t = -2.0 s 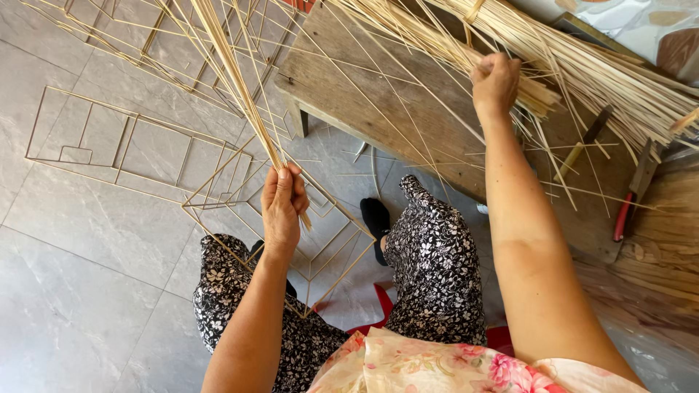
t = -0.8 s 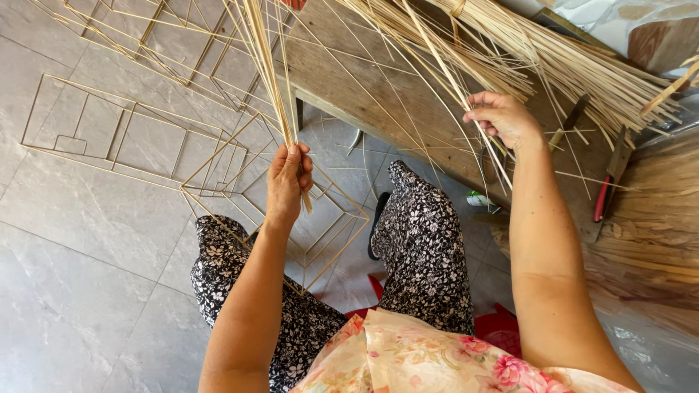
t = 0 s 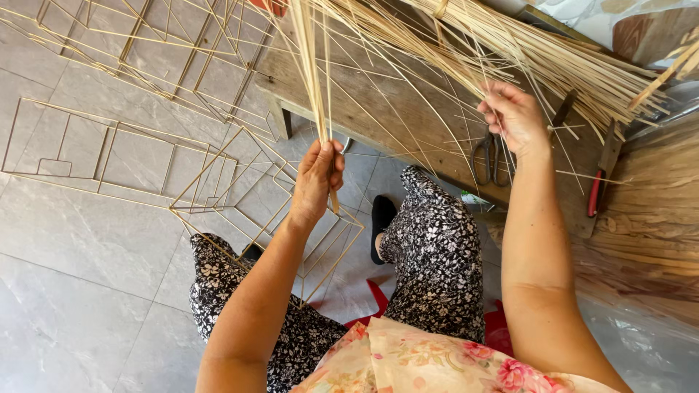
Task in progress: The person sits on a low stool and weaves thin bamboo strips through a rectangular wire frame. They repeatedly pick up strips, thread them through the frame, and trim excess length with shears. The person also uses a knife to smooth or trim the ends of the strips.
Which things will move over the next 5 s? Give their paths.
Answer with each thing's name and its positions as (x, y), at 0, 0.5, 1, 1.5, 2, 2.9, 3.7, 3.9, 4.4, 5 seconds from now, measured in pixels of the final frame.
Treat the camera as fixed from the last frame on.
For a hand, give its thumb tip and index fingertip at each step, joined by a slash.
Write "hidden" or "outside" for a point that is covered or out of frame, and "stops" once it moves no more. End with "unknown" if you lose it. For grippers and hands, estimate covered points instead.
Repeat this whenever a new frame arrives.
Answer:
slim bundle of bamboo strips: (309, 63) (321, 73) (345, 76) (201, 59) (298, 64) (250, 55) (241, 61) (248, 63) (252, 64) (272, 69)
single thin bamboo strip: (482, 68) (419, 86) (406, 75) hidden hidden hidden hidden hidden hidden hidden
single thin bamboo strip: hidden hidden hidden hidden hidden hidden hidden hidden (480, 62) (432, 74)
left hand: (325, 144)/(340, 151) (336, 152)/(349, 158) (347, 161)/(356, 168) (238, 144)/(253, 143) (318, 148)/(329, 153) (291, 138)/(304, 140) (287, 139)/(300, 140) (289, 139)/(302, 142) (292, 138)/(305, 141) (306, 144)/(318, 145)
right hand: (487, 96)/(481, 91) (408, 106)/(406, 109) (388, 110)/(383, 114) (488, 73)/(477, 72) (456, 58)/(449, 54) (393, 100)/(396, 89) (432, 73)/(436, 72) (425, 82)/(429, 81) (481, 48)/(481, 42) (441, 62)/(436, 64)

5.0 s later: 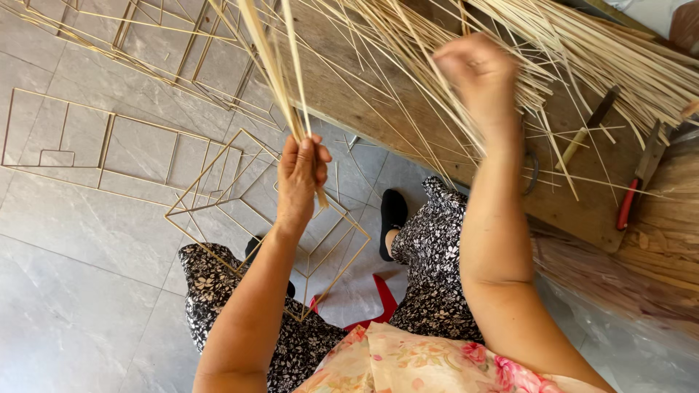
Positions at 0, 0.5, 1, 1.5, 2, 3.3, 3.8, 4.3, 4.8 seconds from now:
slim bundle of bamboo strips: (269, 62) (206, 64) (146, 69) (135, 71) (167, 77) (186, 66) (203, 68) (212, 68) (261, 74)
single thin bamboo strip: (437, 67) (398, 77) (158, 121) (261, 112) hidden hidden hidden hidden hidden
single thin bamboo strip: hidden hidden hidden hidden hidden (540, 63) (515, 61) (464, 59) (393, 47)
left hand: (305, 140)/(318, 141) (272, 133)/(287, 134) (220, 126)/(236, 123) (206, 122)/(221, 113) (227, 126)/(248, 127) (241, 125)/(261, 121) (252, 127)/(270, 125) (259, 126)/(277, 125) (294, 138)/(310, 139)
right hand: (446, 54)/(440, 56) (350, 131)/(352, 127) (352, 132)/(351, 117) (357, 94)/(339, 97) (380, 94)/(370, 76) (557, 30)/(557, 23) (523, 39)/(517, 29) (466, 51)/(463, 46) (404, 61)/(407, 64)

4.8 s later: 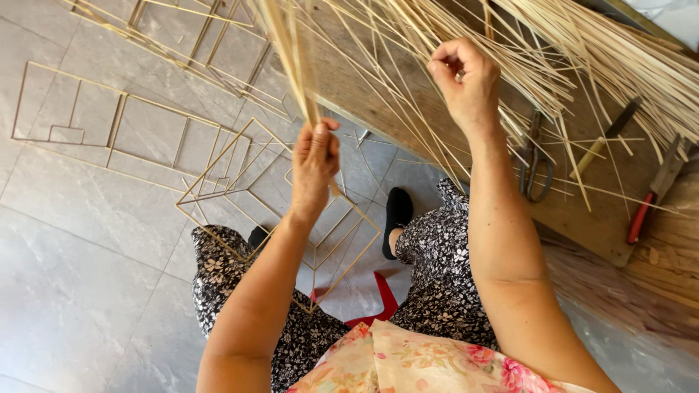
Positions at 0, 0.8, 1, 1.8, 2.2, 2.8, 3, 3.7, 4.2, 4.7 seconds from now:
slim bundle of bamboo strips: (293, 60) (314, 71) (309, 72) (239, 65) (234, 66) (242, 67) (241, 67) (244, 68) (246, 70) (261, 69)
loose bunch of bamboo strips: (486, 52) (486, 52) (486, 52) (486, 52) (486, 52) (486, 52) (486, 52) (461, 47) (470, 56) (470, 56)
single thin bamboo strip: (424, 44) (325, 100) (335, 78) hidden hidden hidden hidden hidden hidden hidden
single thin bamboo strip: hidden hidden hidden hidden hidden hidden hidden hidden (507, 39) (564, 88)
left hand: (319, 126)/(335, 128) (343, 128)/(348, 129) (339, 127)/(344, 125) (285, 113)/(299, 112) (286, 115)/(300, 115) (288, 113)/(304, 113) (287, 115)/(303, 115) (290, 117)/(306, 117) (293, 118)/(308, 118) (299, 120)/(315, 118)
right hand: (434, 59)/(436, 61) (340, 114)/(340, 114) (348, 107)/(346, 108) (528, 59)/(538, 43) (430, 84)/(438, 81) (417, 107)/(420, 107) (438, 72)/(446, 69) (488, 64)/(482, 62) (497, 60)/(492, 62) (626, 27)/(573, 31)

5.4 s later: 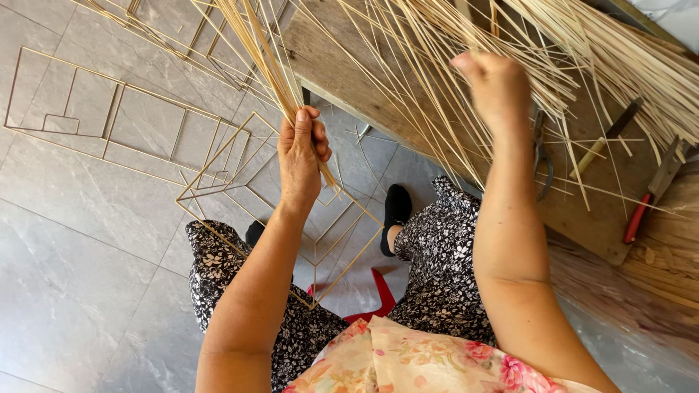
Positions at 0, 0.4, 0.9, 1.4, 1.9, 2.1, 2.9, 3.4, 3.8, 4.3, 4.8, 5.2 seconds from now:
slim bundle of bamboo strips: (262, 60) (256, 60) (257, 61) (259, 63) (263, 64) (263, 64) (265, 65) (280, 66) (291, 65) (179, 61) (281, 58) (200, 59)
single thin bamboo strip: hidden hidden hidden hidden hidden hidden hidden (427, 69) (361, 45) (322, 85) (299, 69) hidden
left hand: (301, 111)/(318, 116) (294, 112)/(310, 116) (294, 112)/(310, 115) (295, 111)/(310, 114) (297, 111)/(313, 116) (297, 111)/(313, 116) (298, 111)/(315, 115) (307, 115)/(323, 120) (316, 117)/(333, 114) (227, 97)/(246, 91) (314, 113)/(324, 97) (266, 108)/(280, 108)
right hand: (461, 63)/(461, 70) (414, 77)/(424, 68) (418, 72)/(419, 70) (429, 72)/(428, 62) (427, 57)/(429, 47) (427, 57)/(426, 44) (442, 42)/(442, 40) outside (416, 67)/(410, 71) (427, 71)/(421, 73) (333, 114)/(331, 114) (419, 68)/(421, 63)

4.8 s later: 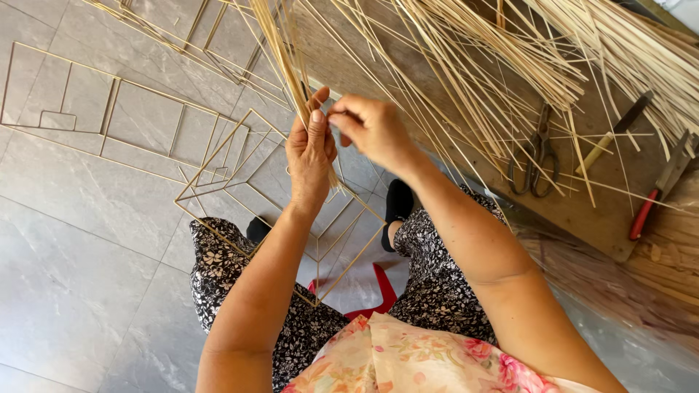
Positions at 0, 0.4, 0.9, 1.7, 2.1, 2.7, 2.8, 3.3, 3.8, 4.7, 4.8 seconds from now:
slim bundle of bamboo strips: (282, 60) (201, 61) (225, 60) (220, 53) (221, 56) (232, 57) (232, 56) (238, 57) (239, 56) stops
loose bunch of bamboo strips: (500, 46) (500, 46) (500, 46) (500, 46) (481, 44) (496, 41) (498, 42) (498, 47) (478, 59) (465, 54) (465, 54)
left hand: (315, 115)/(325, 98) (267, 110)/(282, 109) (271, 111)/(291, 111) (272, 113)/(291, 114) (270, 113)/(291, 115) (274, 113)/(294, 114) (275, 112)/(294, 113) (276, 111)/(296, 115) stops
right hand: (335, 116)/(332, 116) (421, 69)/(422, 63) (429, 70)/(440, 56) (414, 99)/(415, 93) (492, 66)/(510, 50) (520, 56)/(515, 58) (520, 59)/(515, 61) (520, 67)/(512, 72) (538, 65)/(531, 67) (454, 62)/(460, 62) (455, 60)/(460, 61)

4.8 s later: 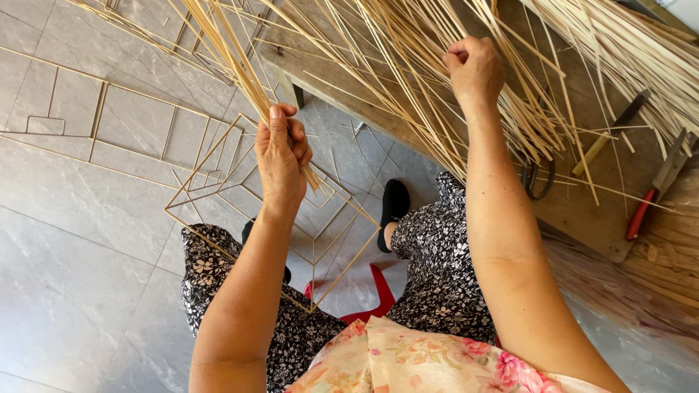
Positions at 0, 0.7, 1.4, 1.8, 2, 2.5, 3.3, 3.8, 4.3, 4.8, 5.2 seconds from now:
slim bundle of bamboo strips: (234, 60) (262, 59) (273, 60) (259, 58) (262, 55) (259, 58) stops
loose bunch of bamboo strips: (448, 49) (448, 49) (448, 49) (468, 52) (476, 48) (512, 48) (502, 41) (479, 49) (467, 48) stops
single thin bamboo strip: hidden (506, 69) (427, 66) hidden hidden hidden hidden hidden hidden hidden hidden
left hand: (272, 111)/(292, 114) (294, 113)/(312, 121) (303, 115)/(322, 123) (296, 114)/(315, 123) (297, 114)/(316, 123) (294, 114)/(313, 122) stops
right hand: (449, 56)/(454, 58) outside/(553, 5) (432, 40)/(429, 40) (466, 56)/(471, 48) (477, 59)/(489, 57) (520, 50)/(516, 48) (509, 53)/(506, 46) (515, 46)/(517, 41) (485, 41)/(489, 42) (493, 42)/(490, 39) (444, 68)/(458, 51)

